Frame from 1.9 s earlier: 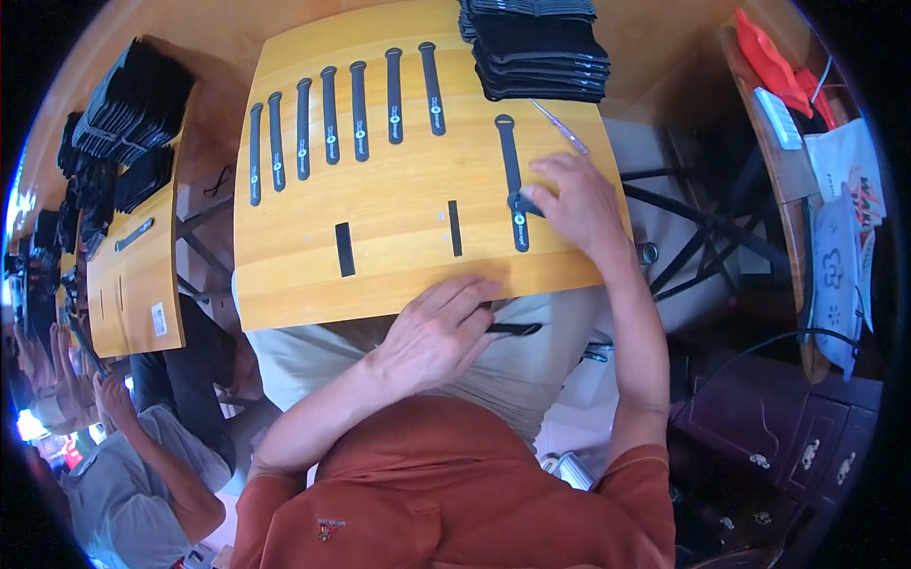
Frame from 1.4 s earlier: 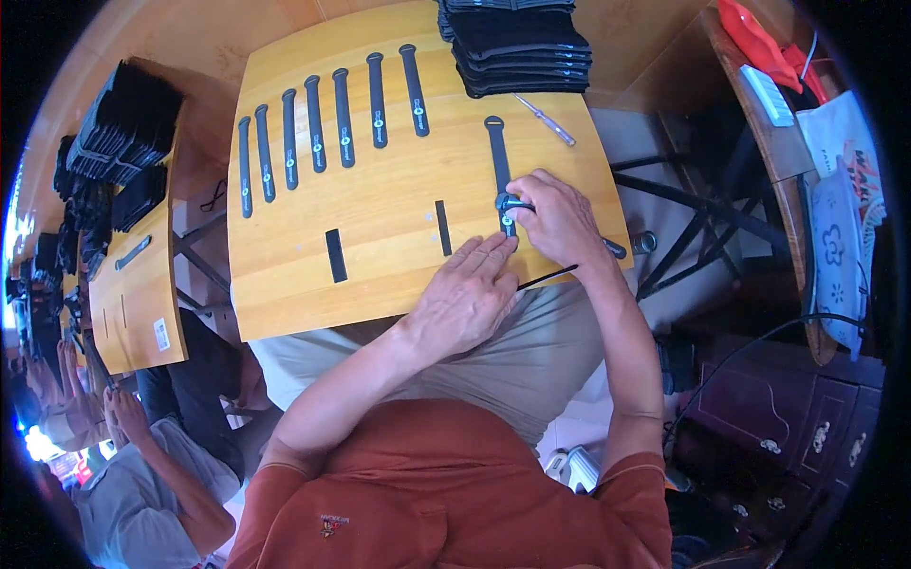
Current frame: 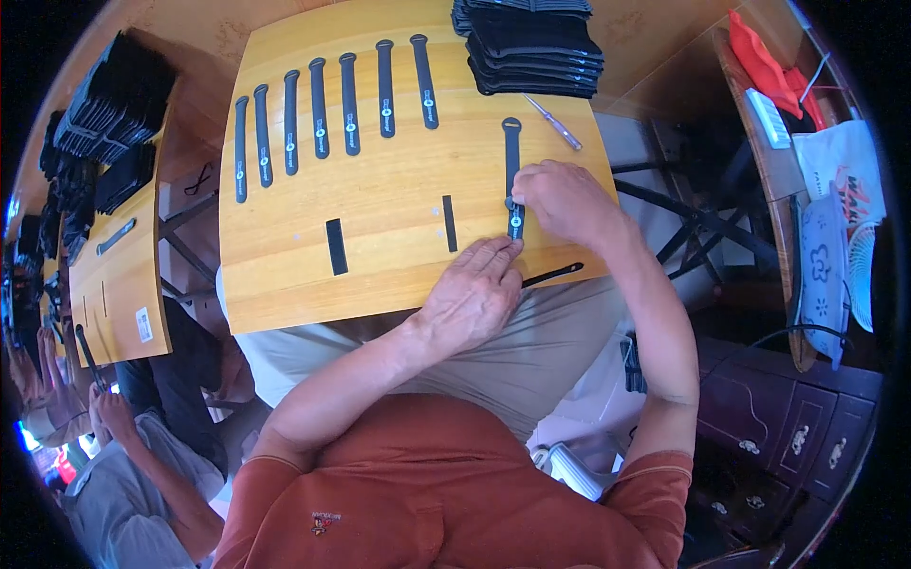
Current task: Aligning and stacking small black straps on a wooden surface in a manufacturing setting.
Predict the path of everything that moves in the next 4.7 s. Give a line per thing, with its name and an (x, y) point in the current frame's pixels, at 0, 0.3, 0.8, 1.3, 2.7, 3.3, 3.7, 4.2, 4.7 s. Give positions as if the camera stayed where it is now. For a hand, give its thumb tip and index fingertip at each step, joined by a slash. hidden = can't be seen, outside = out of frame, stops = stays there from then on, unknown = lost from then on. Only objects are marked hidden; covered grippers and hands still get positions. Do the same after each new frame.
black strap with logo: (535, 280) (535, 279) (533, 276) (528, 275) (410, 263) (431, 255) (404, 236) (399, 214) (402, 213)
black strap with logo: (518, 203) (522, 151) (554, 159) (569, 178) (588, 204) stops
left hand: (512, 293)/(511, 271) (515, 293)/(514, 272) (516, 290)/(514, 272) (518, 292)/(510, 279) (329, 268)/(344, 270) (360, 271)/(369, 280) (322, 242)/(330, 245) (323, 227)/(325, 227) (327, 226)/(327, 227)
right hand: (531, 196)/(527, 196) (530, 148)/(529, 153) (559, 170)/(563, 157) (566, 184)/(571, 164) (485, 263)/(482, 255) (506, 251)/(505, 247) (482, 228)/(480, 219) (480, 200)/(476, 191) (484, 198)/(482, 191)

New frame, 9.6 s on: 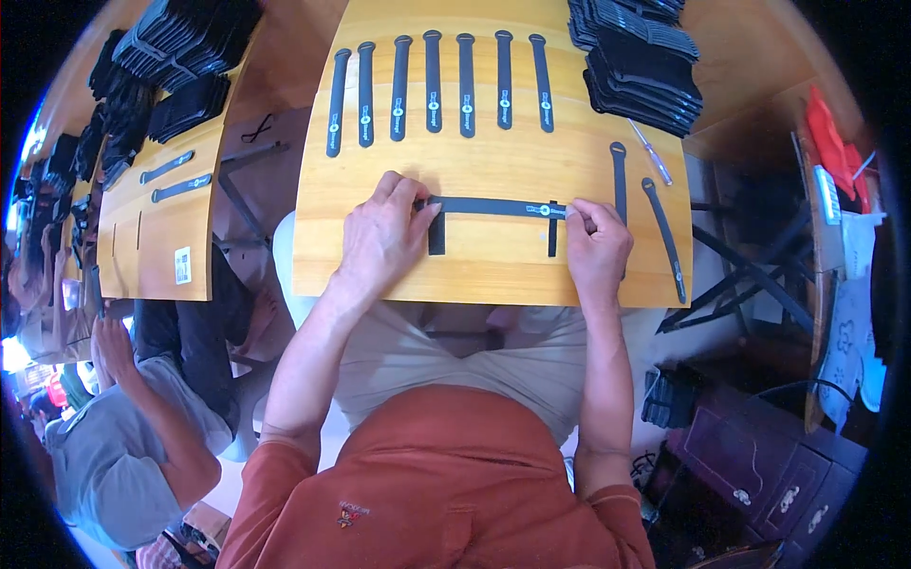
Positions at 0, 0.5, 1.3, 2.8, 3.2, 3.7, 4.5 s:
black strap with logo: (621, 192) (621, 192) (621, 192) (611, 239) (602, 313) (540, 356) (499, 240)
left hand: (433, 208)/(419, 197) (437, 206)/(423, 197) (450, 220)/(446, 194) (464, 351)/(465, 341) (546, 361)/(547, 341) (526, 326)/(538, 330) (429, 234)/(429, 231)

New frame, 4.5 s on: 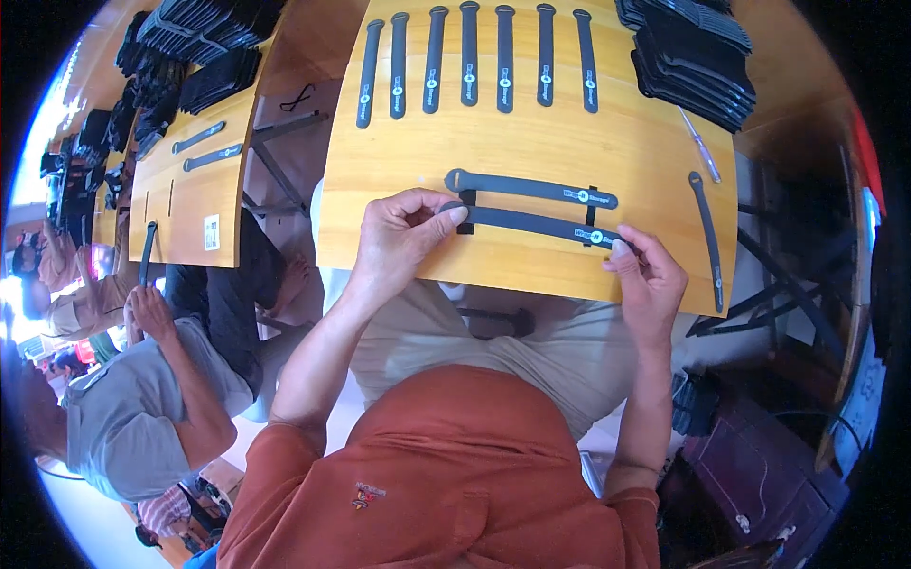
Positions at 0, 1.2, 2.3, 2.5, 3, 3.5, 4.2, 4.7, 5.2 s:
black strap with logo: (532, 223) (528, 187) stops
left hand: (458, 212)/(459, 209) (449, 189)/(450, 187) (449, 194)/(448, 192) stops
right hand: (614, 247)/(616, 229) (619, 212)/(619, 200) (617, 218)/(619, 206) stops

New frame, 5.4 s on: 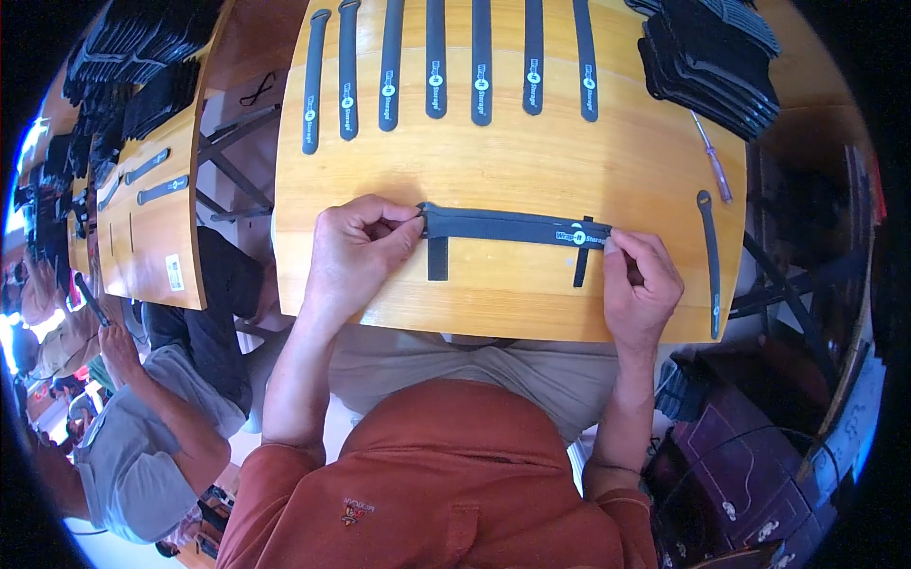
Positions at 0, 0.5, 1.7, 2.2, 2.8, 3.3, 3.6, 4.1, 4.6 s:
black strap with logo: (514, 229) (513, 228) (511, 217) (531, 220) (510, 216) stops
black strap with logo: (715, 262) (715, 262) (715, 262) (715, 262) (715, 262) (706, 229) (675, 293) (565, 406) (510, 404)
left hand: (417, 227)/(417, 221) (416, 225)/(414, 218) (421, 210)/(418, 206) (416, 207)/(412, 198) (435, 272)/(435, 209) (432, 272)/(424, 206) (453, 329)/(454, 301) (552, 397)/(562, 358) (499, 405)/(513, 383)
right hand: (611, 243)/(613, 233) (611, 244)/(613, 234) (545, 248)/(545, 215) (460, 264)/(472, 215) (549, 264)/(578, 217) (673, 258)/(698, 239) (639, 330)/(668, 306) (565, 402)/(564, 395) (541, 416)/(538, 404)

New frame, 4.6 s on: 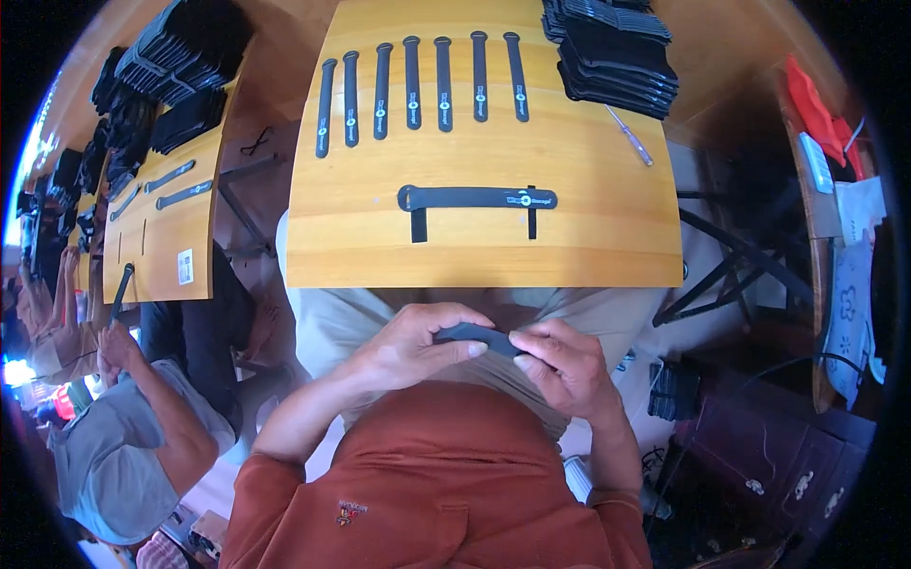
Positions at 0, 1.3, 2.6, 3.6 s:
black strap with logo: (490, 339) (473, 199) stops
left hand: (481, 347)/(491, 329) (401, 206)/(406, 196) (400, 214)/(401, 206) (398, 214)/(401, 211)
right hand: (523, 356)/(515, 336) (555, 206)/(557, 197) (557, 208)/(558, 200) (553, 212)/(554, 207)

